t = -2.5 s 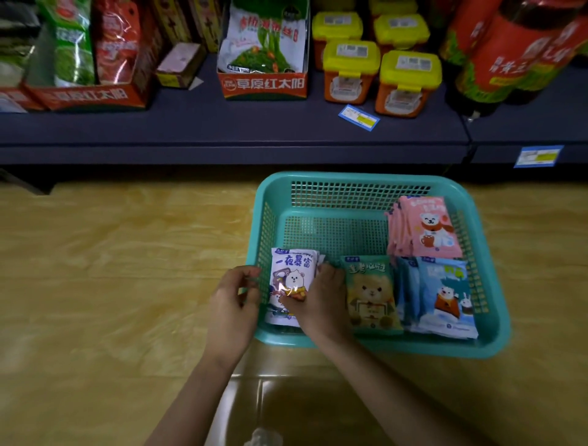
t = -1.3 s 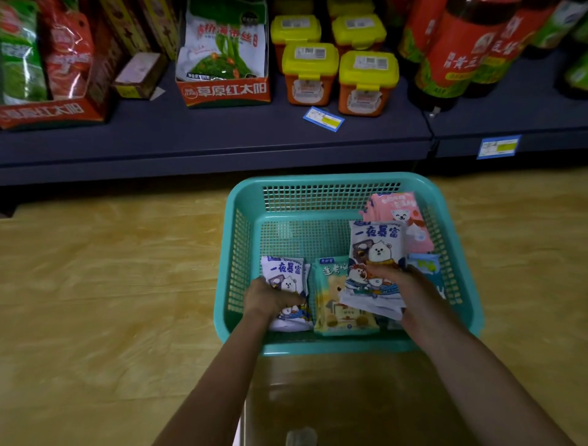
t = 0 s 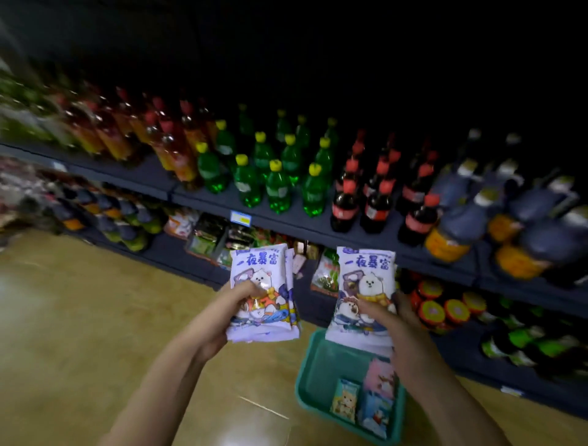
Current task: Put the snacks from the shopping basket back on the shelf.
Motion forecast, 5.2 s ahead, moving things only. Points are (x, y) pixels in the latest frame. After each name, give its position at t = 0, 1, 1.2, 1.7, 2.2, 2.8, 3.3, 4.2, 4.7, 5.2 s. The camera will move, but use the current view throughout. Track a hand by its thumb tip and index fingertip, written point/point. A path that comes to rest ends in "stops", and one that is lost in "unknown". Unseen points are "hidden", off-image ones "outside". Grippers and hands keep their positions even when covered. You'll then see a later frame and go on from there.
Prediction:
stack of white snack packets: (364, 296) outside outside outside outside stops
stack of white snack packets: (263, 292) outside outside outside outside outside stops
left hand: (265, 299)/(277, 296) outside outside outside outside outside (169, 184)/(166, 188) (289, 339)/(291, 339) (319, 376)/(322, 377) (324, 378)/(324, 379)
right hand: (359, 299)/(368, 276) outside outside outside outside outside (248, 299)/(254, 282) (422, 433)/(417, 416) (356, 401)/(361, 399) (335, 395)/(349, 397)

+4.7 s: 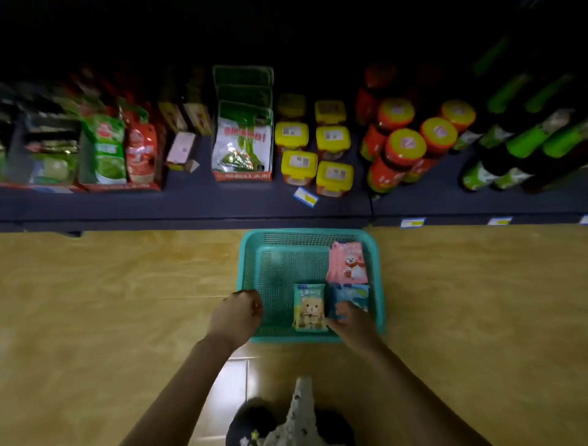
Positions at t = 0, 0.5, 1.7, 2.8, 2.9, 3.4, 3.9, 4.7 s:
stack of green snack packets: (310, 307) (305, 305) (347, 287) hidden hidden hidden hidden hidden
left hand: (255, 304)/(262, 303) (274, 294)/(276, 294) (300, 282)/(288, 274) unknown
right hand: (323, 314)/(330, 308) (294, 308)/(313, 302) (337, 285)/(344, 274) unknown

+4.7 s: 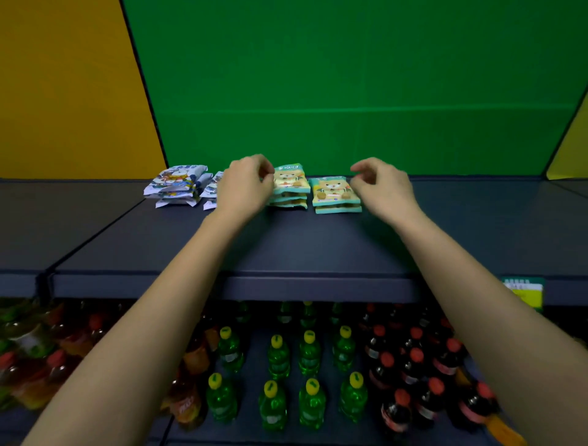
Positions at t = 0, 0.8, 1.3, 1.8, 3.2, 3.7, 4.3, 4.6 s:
left hand: (266, 173)/(270, 172) outside outside outside outside outside outside outside
right hand: (353, 178)/(348, 169) outside outside outside outside outside outside outside

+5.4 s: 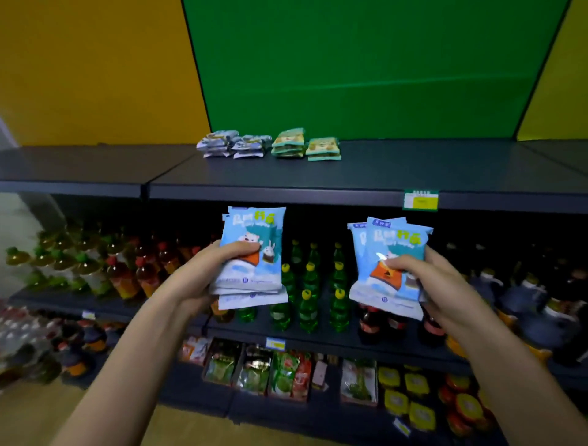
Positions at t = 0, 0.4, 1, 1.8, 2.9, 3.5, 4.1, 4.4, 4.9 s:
stack of blue snack packets: (390, 267) (401, 175) (411, 133) (409, 144) stops
stack of blue snack packets: (251, 256) (285, 169) (363, 126) (366, 140) stops
left hand: (260, 248)/(270, 249) (294, 157)/(300, 167) (371, 116)/(368, 123) (354, 124)/(352, 127) outside outside outside outside outside
right hand: (385, 259)/(381, 244) (394, 166)/(394, 163) (414, 131)/(411, 131) (426, 136)/(425, 133) outside outside outside outside outside

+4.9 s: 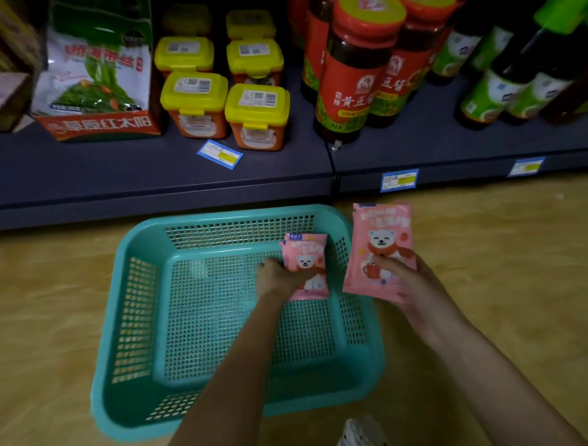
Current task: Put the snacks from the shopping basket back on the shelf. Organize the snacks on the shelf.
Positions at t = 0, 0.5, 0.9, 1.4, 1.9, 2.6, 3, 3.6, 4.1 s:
stack of pink snack packets: (305, 266) (280, 260) hidden hidden hidden hidden hidden hidden hidden
left hand: (316, 271)/(288, 272) (297, 270)/(272, 255) unknown
right hand: (371, 262)/(369, 244) (385, 255)/(380, 235) unknown

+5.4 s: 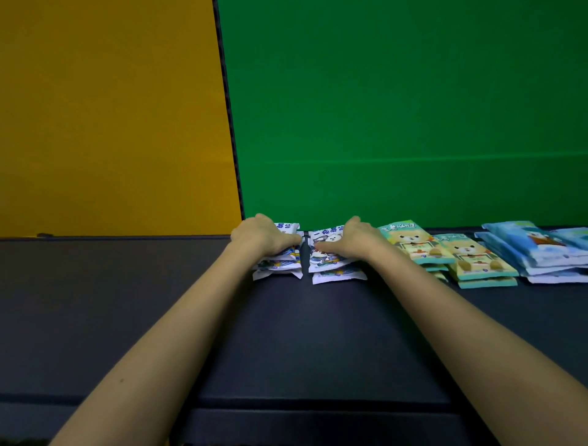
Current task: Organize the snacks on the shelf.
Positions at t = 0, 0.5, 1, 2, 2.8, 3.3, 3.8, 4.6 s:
white snack packet: (281, 245) (282, 311) (274, 323) (266, 321) stops
white snack packet: (330, 247) (362, 309) (349, 320) (352, 323) stops
green snack packet: hidden hidden hidden hidden (403, 245) (399, 243) (436, 323) (436, 317)
green snack packet: hidden hidden hidden hidden (462, 256) (453, 251) (527, 325) (530, 323)
left hand: (301, 233)/(263, 232) (301, 304)/(266, 283) (288, 327)/(292, 282) (289, 246)/(275, 232) (436, 236)/(374, 227) (428, 232)/(376, 223) (445, 295)/(409, 269) (423, 246)/(397, 238)
right hand: (314, 243)/(352, 226) (356, 287)/(348, 272) (351, 336)/(332, 287) (330, 253)/(331, 234) (449, 249)/(494, 258) (448, 244)/(467, 242) (526, 311)/(526, 290) (495, 268)/(478, 264)

